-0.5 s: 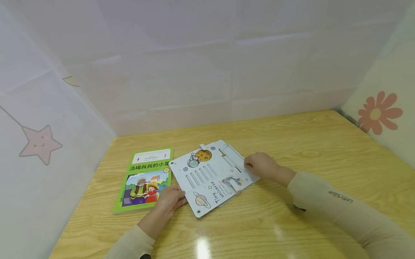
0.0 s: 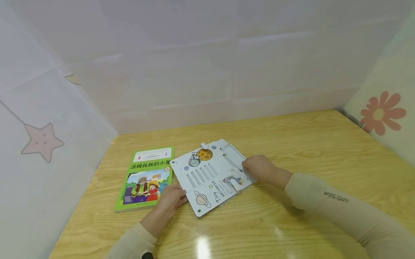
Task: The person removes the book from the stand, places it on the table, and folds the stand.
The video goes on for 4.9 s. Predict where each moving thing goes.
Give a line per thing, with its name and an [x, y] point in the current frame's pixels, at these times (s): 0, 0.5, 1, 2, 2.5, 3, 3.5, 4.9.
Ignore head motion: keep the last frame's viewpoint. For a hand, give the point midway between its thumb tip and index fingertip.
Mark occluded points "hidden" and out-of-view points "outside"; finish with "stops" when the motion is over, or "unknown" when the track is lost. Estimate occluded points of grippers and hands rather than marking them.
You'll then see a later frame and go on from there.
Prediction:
white space-themed book stand: [214, 176] [215, 175] [216, 173] [217, 167] stops
left hand: [191, 190] [192, 188] [191, 184] [188, 172] [187, 172] [187, 171] stops
right hand: [251, 170] [253, 171] [256, 171] [255, 174] [254, 172] [252, 173] [246, 172] [232, 187]

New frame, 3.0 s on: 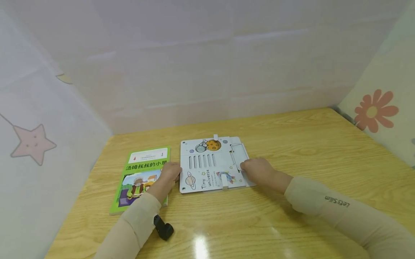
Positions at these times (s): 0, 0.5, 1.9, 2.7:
right hand: [250, 171] [244, 171] [229, 187] [219, 143]

